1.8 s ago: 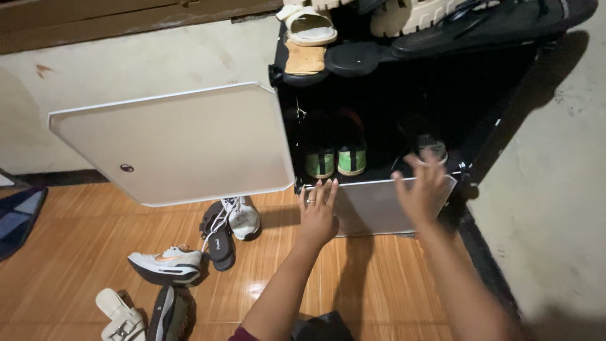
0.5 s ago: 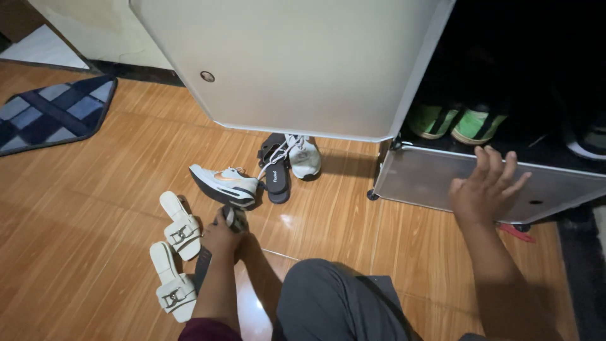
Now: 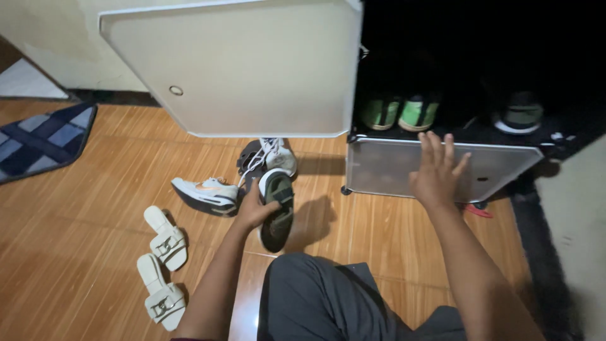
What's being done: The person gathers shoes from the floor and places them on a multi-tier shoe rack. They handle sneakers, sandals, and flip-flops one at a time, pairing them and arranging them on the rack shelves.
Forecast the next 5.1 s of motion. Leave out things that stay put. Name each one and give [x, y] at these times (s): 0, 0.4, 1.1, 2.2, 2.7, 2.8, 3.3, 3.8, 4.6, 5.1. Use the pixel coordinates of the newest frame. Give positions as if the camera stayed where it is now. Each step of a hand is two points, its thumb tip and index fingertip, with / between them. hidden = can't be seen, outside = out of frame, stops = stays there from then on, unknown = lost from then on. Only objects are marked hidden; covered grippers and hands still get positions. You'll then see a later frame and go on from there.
olive green sneaker with white sole: [276, 210] [365, 197] [474, 104] [469, 99] [470, 98] [470, 97] [468, 100] [462, 102] stops
white heeled sandal with buckle: [161, 294] [161, 294] [161, 294] [161, 294] [161, 294] [161, 294] [161, 294] [161, 294] [161, 294] [130, 261]
left hand: [281, 204]/[263, 178] [358, 208]/[358, 166] [395, 162]/[398, 138] [397, 157]/[403, 136] [398, 155]/[405, 136] [398, 156]/[405, 136] [398, 156]/[404, 137] [399, 157]/[404, 134] [262, 210]/[251, 186] [189, 260]/[155, 253]
right hand: [419, 176]/[422, 134] [386, 184]/[392, 149] [503, 146]/[482, 144] [456, 117]/[484, 122] [454, 122]/[482, 125] [459, 120]/[484, 124] [462, 117]/[501, 109] [420, 144]/[423, 132] stops

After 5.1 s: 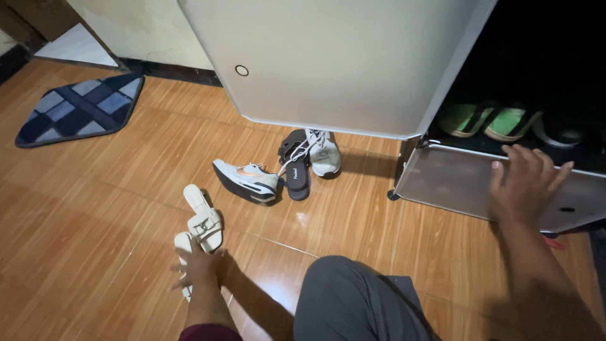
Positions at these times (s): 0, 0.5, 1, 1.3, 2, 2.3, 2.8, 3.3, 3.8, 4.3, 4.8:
white heeled sandal with buckle: [187, 260] [201, 237] [222, 187] [247, 192] outside outside outside outside outside outside outside
white heeled sandal with buckle: [204, 218] [204, 218] [224, 215] [231, 214] [371, 228] [488, 261] [568, 237] [539, 205] [504, 179] [596, 174] outside
left hand: [225, 249]/[193, 236] [194, 223]/[174, 245] [242, 237]/[224, 217] [242, 238]/[236, 209] [359, 235]/[392, 219] [489, 264]/[539, 262] [552, 246]/[545, 213] [528, 152]/[502, 146] [507, 152]/[492, 154] [562, 155]/[538, 114] [529, 249]/[495, 216]
right hand: [497, 164]/[506, 147] [498, 165]/[509, 149] [498, 164]/[509, 149] [496, 162]/[506, 149] [520, 181]/[501, 168] [578, 261]/[555, 234] outside outside outside [557, 241]/[557, 218] outside

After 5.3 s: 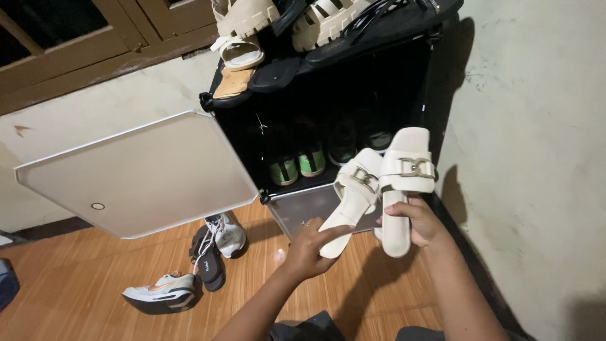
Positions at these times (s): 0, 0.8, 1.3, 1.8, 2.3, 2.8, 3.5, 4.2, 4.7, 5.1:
white heeled sandal with buckle: [404, 189] [377, 197] [342, 150] [307, 127] [306, 125] [306, 125] [315, 126] stops
white heeled sandal with buckle: [350, 201] [276, 135] [276, 136] [280, 136] [274, 135] [280, 135] [273, 135] stops
left hand: [338, 253]/[350, 230] [289, 138]/[280, 140] [292, 157]/[292, 163] [297, 160]/[297, 167] [291, 148]/[290, 155] [299, 157]/[297, 163] [315, 221]/[310, 183] [282, 243]/[286, 214] [213, 279]/[210, 269] [240, 272]/[218, 256]
right hand: [385, 210]/[379, 194] [368, 213]/[370, 195] [334, 154]/[338, 147] [300, 118]/[305, 114] [292, 144]/[295, 140] [310, 181]/[311, 148] [329, 211]/[323, 177] [336, 211]/[326, 178] [337, 208]/[333, 180] [336, 206]/[331, 181]

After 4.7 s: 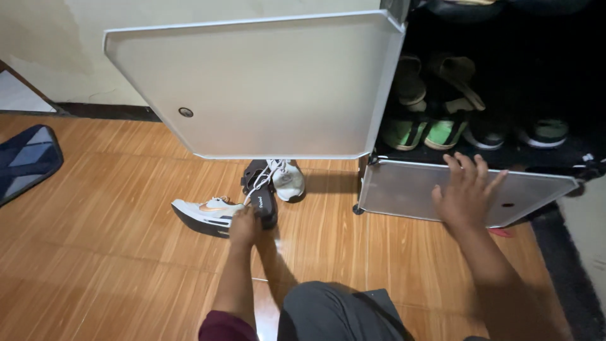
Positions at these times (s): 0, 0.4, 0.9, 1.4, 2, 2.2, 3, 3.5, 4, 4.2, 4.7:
white heeled sandal with buckle: [458, 81] [458, 81] [458, 81] [458, 81] [458, 81] [458, 81] [458, 81] [458, 81] [451, 78] [445, 68] [441, 74]
pair of black flat sandals: [260, 194] [258, 189] [258, 193] [262, 201] [264, 198] [271, 201] [554, 166] [557, 175] [546, 177] [537, 176] [512, 105]
left hand: [258, 216]/[257, 205] [285, 216]/[266, 193] [276, 215]/[265, 203] [279, 226]/[266, 215] [282, 230]/[275, 207] [284, 224]/[276, 209] [477, 224]/[482, 179] [524, 194]/[548, 158] [453, 108]/[457, 107] [443, 92]/[448, 71] [438, 119]/[423, 122]
right hand: [437, 190]/[448, 155] [438, 187]/[448, 157] [436, 189]/[444, 155] [437, 192]/[444, 157] [436, 192]/[443, 154] [436, 193]/[441, 154] [567, 206]/[545, 181] [543, 208]/[578, 169] [546, 205]/[563, 167] [541, 204]/[556, 167] [506, 118]/[543, 93]

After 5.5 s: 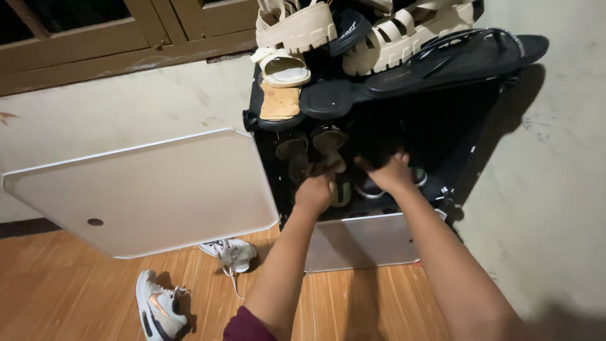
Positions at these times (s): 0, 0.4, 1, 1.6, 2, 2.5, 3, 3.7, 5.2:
white sneaker with bronze swoosh: [159, 306] [159, 306] [159, 306] [163, 308] [203, 330] [369, 273] [409, 214] [438, 239] [470, 266]
left hand: [338, 178]/[331, 185] [327, 234]/[338, 208] [227, 300]/[225, 286] [179, 332]/[180, 318] [214, 326]/[208, 320] [337, 334]/[327, 311] [421, 298]/[398, 270] [405, 286]/[387, 263] [403, 327]/[403, 275]
right hand: [350, 154]/[381, 140] [351, 220]/[351, 199] [345, 235]/[348, 213] [339, 235]/[347, 214] [346, 244]/[343, 214] [417, 237]/[406, 229] [412, 253]/[423, 211] [462, 238]/[453, 201] [509, 233]/[484, 199]

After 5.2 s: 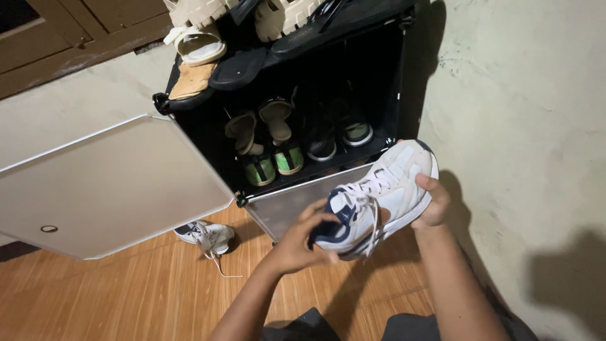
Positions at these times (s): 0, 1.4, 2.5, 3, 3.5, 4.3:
white sneaker with bronze swoosh: [376, 201] [348, 91] [363, 98] [365, 101] [355, 92] [355, 92]
white sneaker with bronze swoosh: [205, 237] [205, 237] [218, 244] [208, 252] [278, 286] [349, 172]
left hand: [337, 266]/[338, 222] [238, 252]/[229, 234] [217, 248]/[204, 243] [207, 264]/[211, 268] [275, 290]/[267, 285] [323, 205]/[330, 192]
right hand: [419, 167]/[403, 142] [343, 108]/[366, 82] [355, 120]/[390, 107] [359, 122]/[389, 114] [349, 182]/[369, 155] [352, 210]/[345, 205]

